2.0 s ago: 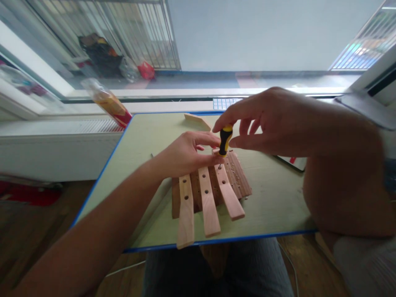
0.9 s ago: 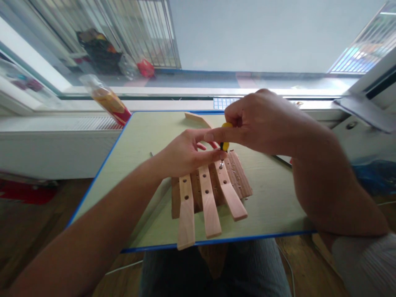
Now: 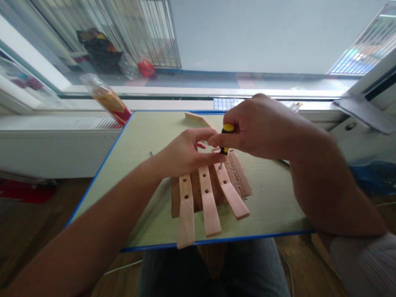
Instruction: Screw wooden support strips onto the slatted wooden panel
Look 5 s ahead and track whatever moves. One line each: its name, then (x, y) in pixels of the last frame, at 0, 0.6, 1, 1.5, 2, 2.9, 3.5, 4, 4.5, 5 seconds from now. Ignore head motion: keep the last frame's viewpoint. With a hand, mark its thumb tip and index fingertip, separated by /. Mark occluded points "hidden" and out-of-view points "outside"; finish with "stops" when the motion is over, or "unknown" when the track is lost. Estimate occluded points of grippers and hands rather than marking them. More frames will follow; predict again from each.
left hand: (228, 161)/(225, 150) (227, 160)/(226, 150) (222, 160)/(226, 147) (219, 157)/(222, 151) (226, 162)/(228, 147) (228, 157)/(229, 151) (228, 163)/(225, 150) (229, 162)/(227, 151) (228, 161)/(228, 154) (226, 163)/(224, 150)
right hand: (213, 139)/(237, 142) (236, 140)/(220, 145) (230, 136)/(227, 139) (225, 138)/(231, 140) (218, 135)/(229, 140) (233, 137)/(218, 140) (219, 142)/(231, 142) (213, 139)/(238, 139) (229, 142)/(221, 145) (223, 140)/(228, 145)

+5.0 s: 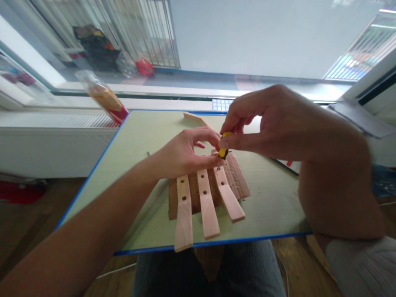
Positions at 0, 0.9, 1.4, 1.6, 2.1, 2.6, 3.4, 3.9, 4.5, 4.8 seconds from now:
right hand: (225, 141)/(229, 146) (213, 136)/(233, 138) (226, 136)/(229, 137) (233, 142)/(224, 141) (228, 139)/(229, 143) (222, 141)/(235, 144) (225, 139)/(225, 135) (230, 141)/(225, 144) (221, 141)/(229, 140) (234, 144)/(222, 144)

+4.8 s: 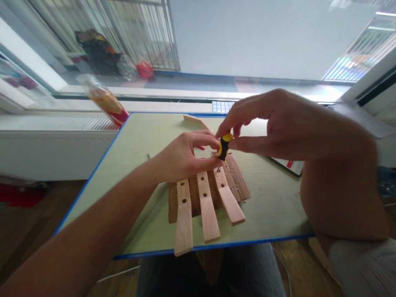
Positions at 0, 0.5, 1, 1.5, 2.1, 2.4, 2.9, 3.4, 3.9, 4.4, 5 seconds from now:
right hand: (232, 147)/(221, 147) (223, 140)/(231, 143) (214, 139)/(238, 138) (215, 141)/(232, 140) (228, 144)/(232, 148) (222, 143)/(234, 144) (227, 146)/(219, 147) (224, 143)/(225, 146) (217, 142)/(233, 142) (213, 143)/(219, 137) (223, 146)/(225, 149)

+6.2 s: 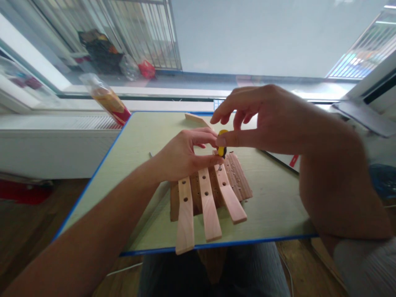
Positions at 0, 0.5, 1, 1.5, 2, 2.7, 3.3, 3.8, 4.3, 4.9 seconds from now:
right hand: (218, 140)/(218, 134) (224, 143)/(226, 146) (221, 145)/(230, 144) (221, 141)/(220, 143) (224, 143)/(226, 145) (221, 144)/(219, 144) (220, 144)/(227, 145) (224, 145)/(223, 145) (228, 145)/(221, 147) (227, 145)/(229, 144)

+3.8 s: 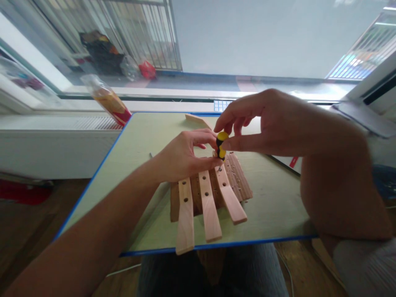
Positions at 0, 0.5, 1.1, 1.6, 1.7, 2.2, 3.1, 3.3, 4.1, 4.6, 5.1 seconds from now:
right hand: (224, 146)/(223, 146) (228, 146)/(221, 147) (227, 145)/(229, 144) (229, 147)/(217, 149) (227, 147)/(219, 150) (219, 146)/(233, 143) (227, 144)/(222, 148) (223, 145)/(229, 144) (224, 144)/(222, 146) (220, 146)/(229, 144) (228, 146)/(217, 150)

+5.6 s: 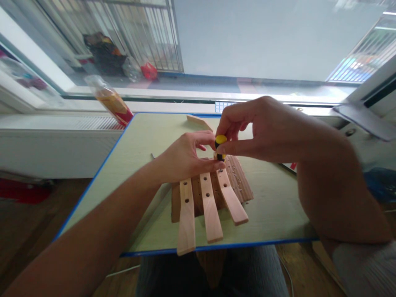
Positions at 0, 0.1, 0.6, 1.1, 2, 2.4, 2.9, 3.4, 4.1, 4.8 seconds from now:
right hand: (225, 149)/(225, 148) (222, 150)/(226, 147) (221, 150)/(224, 146) (221, 145)/(221, 147) (220, 149)/(221, 145) (222, 150)/(225, 152) (217, 149)/(232, 147) (223, 153)/(217, 147) (217, 152)/(229, 147) (222, 147)/(213, 147)

